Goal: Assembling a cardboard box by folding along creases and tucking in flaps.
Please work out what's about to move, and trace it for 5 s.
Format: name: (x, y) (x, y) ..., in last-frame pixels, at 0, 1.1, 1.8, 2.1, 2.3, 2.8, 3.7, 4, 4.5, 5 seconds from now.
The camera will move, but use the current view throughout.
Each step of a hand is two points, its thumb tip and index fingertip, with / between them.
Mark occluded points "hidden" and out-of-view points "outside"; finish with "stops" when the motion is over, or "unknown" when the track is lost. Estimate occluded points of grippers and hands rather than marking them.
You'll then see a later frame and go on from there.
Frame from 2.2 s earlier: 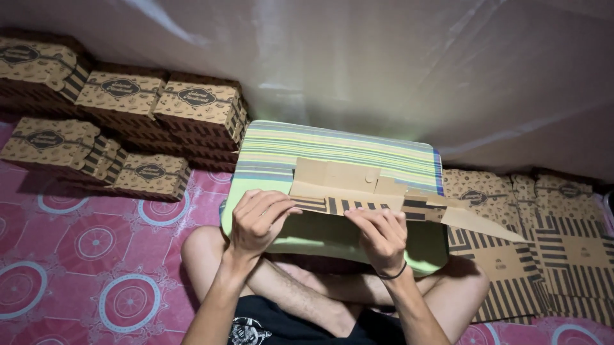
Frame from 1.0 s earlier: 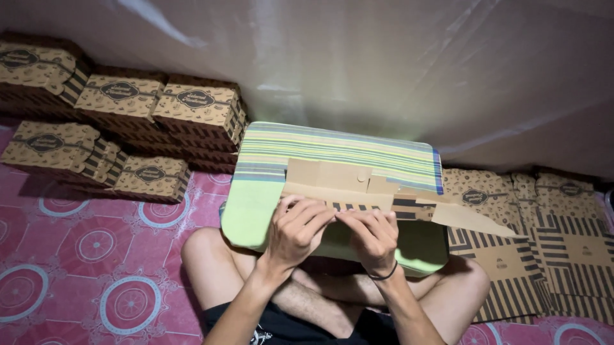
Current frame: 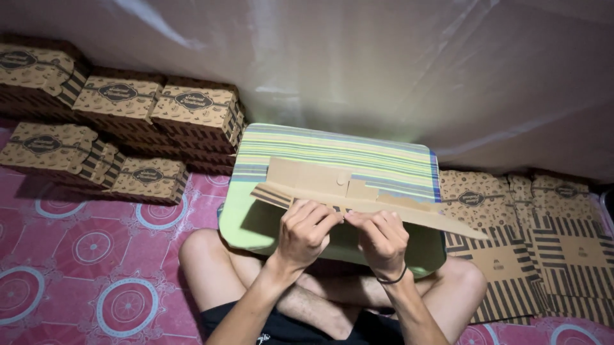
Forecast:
printed brown cardboard box blank: (363, 200) (337, 192) (333, 192) (327, 192) (327, 191) (319, 190) (318, 189) (320, 188) (311, 191) (304, 190)
left hand: (333, 212)/(341, 217) (339, 204)/(345, 207) (346, 205)/(355, 213) (330, 206)/(346, 209) (347, 210)/(353, 205) (343, 199)/(354, 206) (339, 203)/(353, 208) (356, 206)/(365, 208) (357, 211)/(375, 214) (369, 208)/(384, 210)
right hand: (363, 212)/(347, 218) (384, 214)/(371, 212) (370, 209)/(359, 209) (387, 214)/(379, 212) (389, 222)/(384, 213) (421, 208)/(413, 208) (396, 214)/(405, 201) (405, 203)/(394, 211) (404, 210)/(397, 216) (399, 211)/(393, 211)

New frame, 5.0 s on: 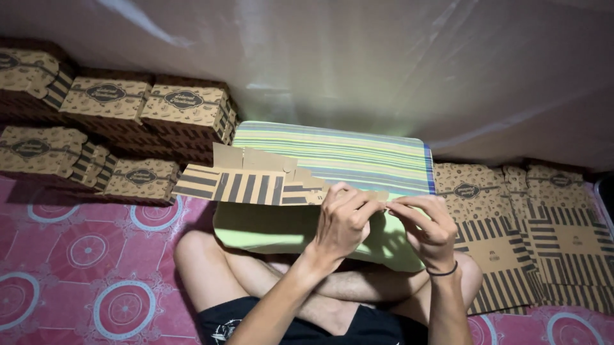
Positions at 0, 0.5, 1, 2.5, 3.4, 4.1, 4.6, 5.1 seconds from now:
printed brown cardboard box blank: (299, 187) (326, 184) (331, 187) (360, 188) (376, 197) (333, 181) (337, 186) (338, 179)
left hand: (365, 204)/(380, 206) (325, 195)/(323, 192) (320, 196)/(330, 202) (293, 197)/(296, 197) (293, 241)/(296, 241) (370, 258)/(371, 258) (313, 228)/(308, 207) (314, 251)/(306, 204)
right hand: (395, 206)/(389, 207) (430, 202)/(420, 204) (390, 204)/(388, 197) (400, 205)/(383, 204) (416, 197)/(422, 189) (381, 183)/(381, 164) (357, 239)/(375, 204) (396, 224)/(383, 206)

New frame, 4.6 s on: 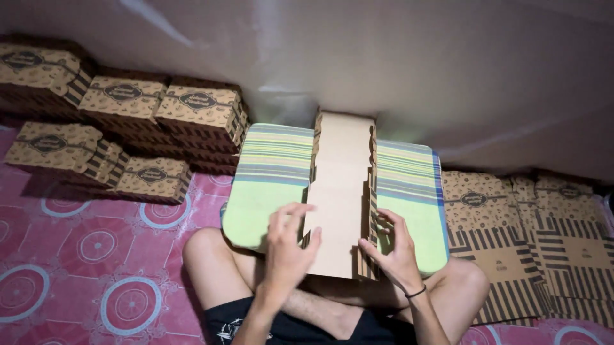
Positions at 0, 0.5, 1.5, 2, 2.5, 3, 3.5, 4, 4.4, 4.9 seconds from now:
printed brown cardboard box blank: (342, 190) (343, 183) (344, 179) (344, 178) (340, 180) stops
left hand: (318, 231)/(313, 210) (317, 254)/(311, 206) (313, 222)/(299, 191) (306, 212)/(303, 207) (301, 211)/(298, 207) (299, 213)/(296, 212) (357, 221)/(352, 203) (376, 231)/(368, 209) (377, 228)/(372, 210) (380, 229)/(375, 211)
right hand: (361, 243)/(380, 209) (401, 230)/(389, 211) (388, 215)/(407, 192) (386, 221)/(388, 212) (379, 221)/(383, 214) (384, 221)/(387, 225) (380, 210)/(381, 214) (382, 227)/(384, 215) (388, 228)/(397, 206) (379, 231)/(395, 208)

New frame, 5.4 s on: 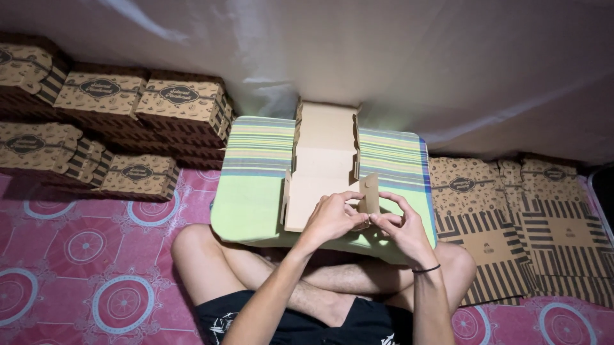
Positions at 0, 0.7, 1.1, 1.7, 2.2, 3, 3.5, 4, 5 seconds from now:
left hand: (366, 220)/(362, 201) (364, 219)/(364, 200) (359, 219)/(362, 199) (312, 201)/(309, 180) (292, 212)/(284, 194) (275, 214)/(277, 204) (298, 220)/(285, 205) (296, 219)/(286, 206) (294, 216)/(294, 213)
right hand: (372, 219)/(380, 195) (376, 220)/(384, 194) (369, 219)/(374, 199) (378, 219)/(385, 187) (370, 215)/(380, 180) (303, 215)/(303, 218) (307, 212)/(300, 217) (301, 217)/(299, 216) (301, 221)/(298, 215)

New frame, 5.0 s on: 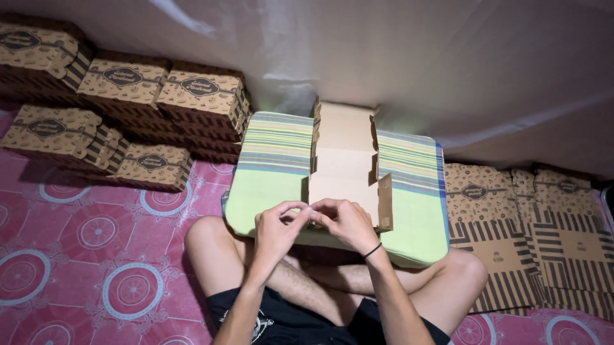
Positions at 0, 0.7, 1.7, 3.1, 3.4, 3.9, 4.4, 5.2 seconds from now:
left hand: (308, 212)/(307, 208) (305, 213)/(302, 197) (302, 214)/(297, 205) (319, 168)/(308, 170) (323, 170)/(306, 155) (319, 162)/(313, 138) (333, 172)/(336, 170) (350, 176)/(344, 175)
right hand: (314, 217)/(311, 211) (367, 209)/(389, 184) (378, 223)/(386, 209) (380, 189)/(391, 163) (381, 181)/(397, 151) (376, 182)/(368, 164) (372, 179)/(368, 169) (367, 184)/(361, 167)

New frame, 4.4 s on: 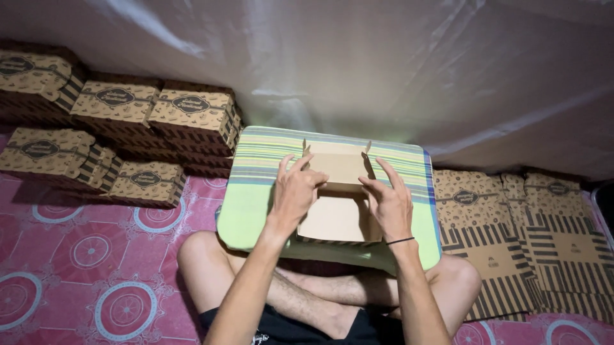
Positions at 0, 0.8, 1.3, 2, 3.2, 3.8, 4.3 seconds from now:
left hand: (325, 183)/(328, 181) (342, 185)/(336, 185) (367, 194)/(369, 188) (369, 192)/(375, 193) (373, 198)/(376, 197) (370, 199)/(371, 197) (375, 200)/(372, 198)
right hand: (363, 188)/(359, 179) (359, 193)/(351, 177) (373, 195)/(381, 181) (380, 200)/(385, 180) (375, 196)/(382, 185) (376, 197)/(381, 185) (383, 196)/(388, 188)

